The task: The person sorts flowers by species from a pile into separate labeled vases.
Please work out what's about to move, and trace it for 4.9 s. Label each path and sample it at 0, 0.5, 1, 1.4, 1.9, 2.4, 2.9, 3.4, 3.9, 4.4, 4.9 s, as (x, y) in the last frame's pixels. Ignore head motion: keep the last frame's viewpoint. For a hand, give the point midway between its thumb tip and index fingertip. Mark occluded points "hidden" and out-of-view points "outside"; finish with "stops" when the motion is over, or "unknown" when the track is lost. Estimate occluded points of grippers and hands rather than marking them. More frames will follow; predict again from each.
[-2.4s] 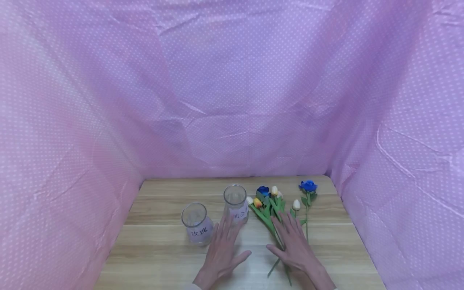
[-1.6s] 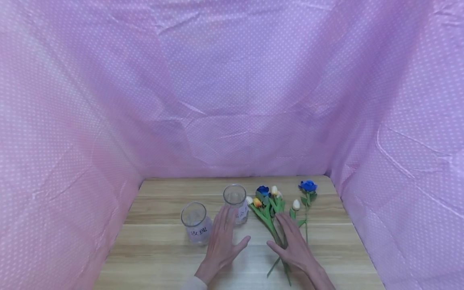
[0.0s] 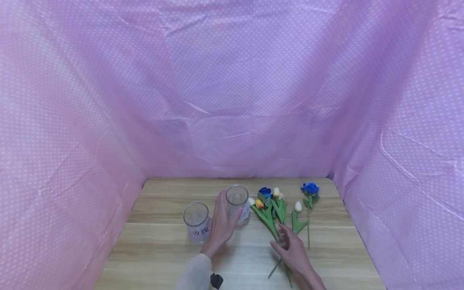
yellow-orange tulip: (273, 230) (273, 230) (273, 230) (273, 229) (273, 229) (274, 230) (274, 229) (274, 226) (273, 218) (271, 209) (269, 199)
right hand: (275, 235) (276, 241) (276, 243) (277, 243) (278, 243) (278, 244) (278, 244) (279, 241) (277, 233) (274, 225) (272, 214)

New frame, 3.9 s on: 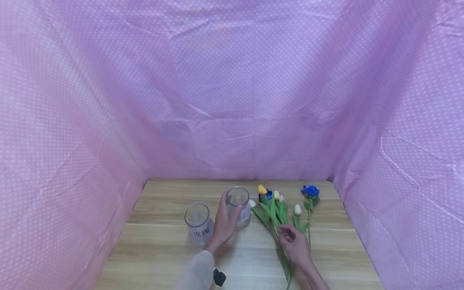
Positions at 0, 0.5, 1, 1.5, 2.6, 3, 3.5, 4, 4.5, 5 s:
yellow-orange tulip: (274, 219) (272, 211) (271, 201) (268, 192) (256, 162) (252, 157) (248, 162) (244, 173) (244, 180) (242, 189)
right hand: (278, 235) (276, 226) (274, 216) (271, 207) (255, 174) (250, 168) (246, 171) (242, 183) (243, 190) (244, 193)

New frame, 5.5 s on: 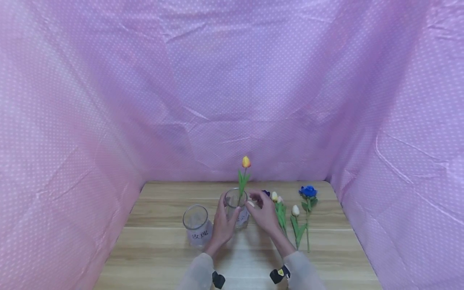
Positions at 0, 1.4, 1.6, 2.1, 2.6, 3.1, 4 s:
right hand: (246, 200) (268, 223) (269, 228) (270, 237) (269, 242) stops

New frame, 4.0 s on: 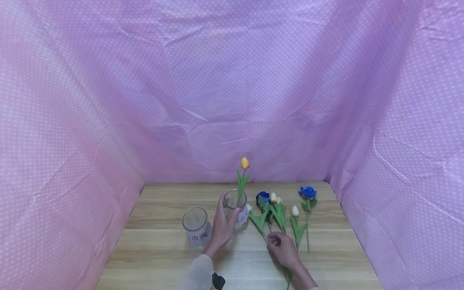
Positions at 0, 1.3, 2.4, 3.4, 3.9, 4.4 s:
white tulip: (263, 232) (266, 221) (272, 197) (265, 177) (261, 169) (256, 166)
right hand: (267, 244) (267, 235) (271, 212) (264, 191) (259, 183) (254, 178)

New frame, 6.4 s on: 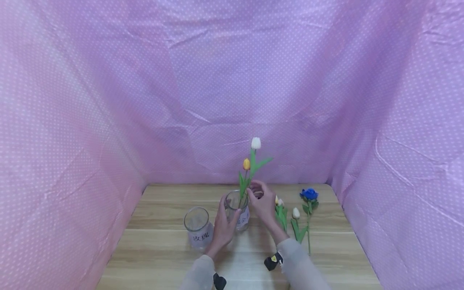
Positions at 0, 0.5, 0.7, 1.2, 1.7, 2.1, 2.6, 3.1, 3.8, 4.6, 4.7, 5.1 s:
white tulip: (252, 176) (250, 182) (250, 183) (250, 185) (247, 193) stops
right hand: (248, 187) (246, 194) (246, 195) (245, 197) (246, 199) (248, 200) (251, 204) (257, 210) (272, 220) (287, 231) (287, 232) (285, 236)

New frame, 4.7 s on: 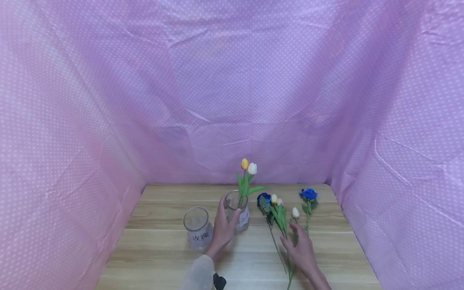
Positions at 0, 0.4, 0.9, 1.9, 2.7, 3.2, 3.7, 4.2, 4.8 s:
cream and yellow tulip: (283, 227) (283, 227) (283, 227) (287, 228) (288, 224) (293, 215) (295, 211) (297, 204) (294, 191)
right hand: (286, 232) (285, 235) (285, 239) (286, 239) (288, 233) (288, 225) (287, 218) (286, 210) (282, 197)

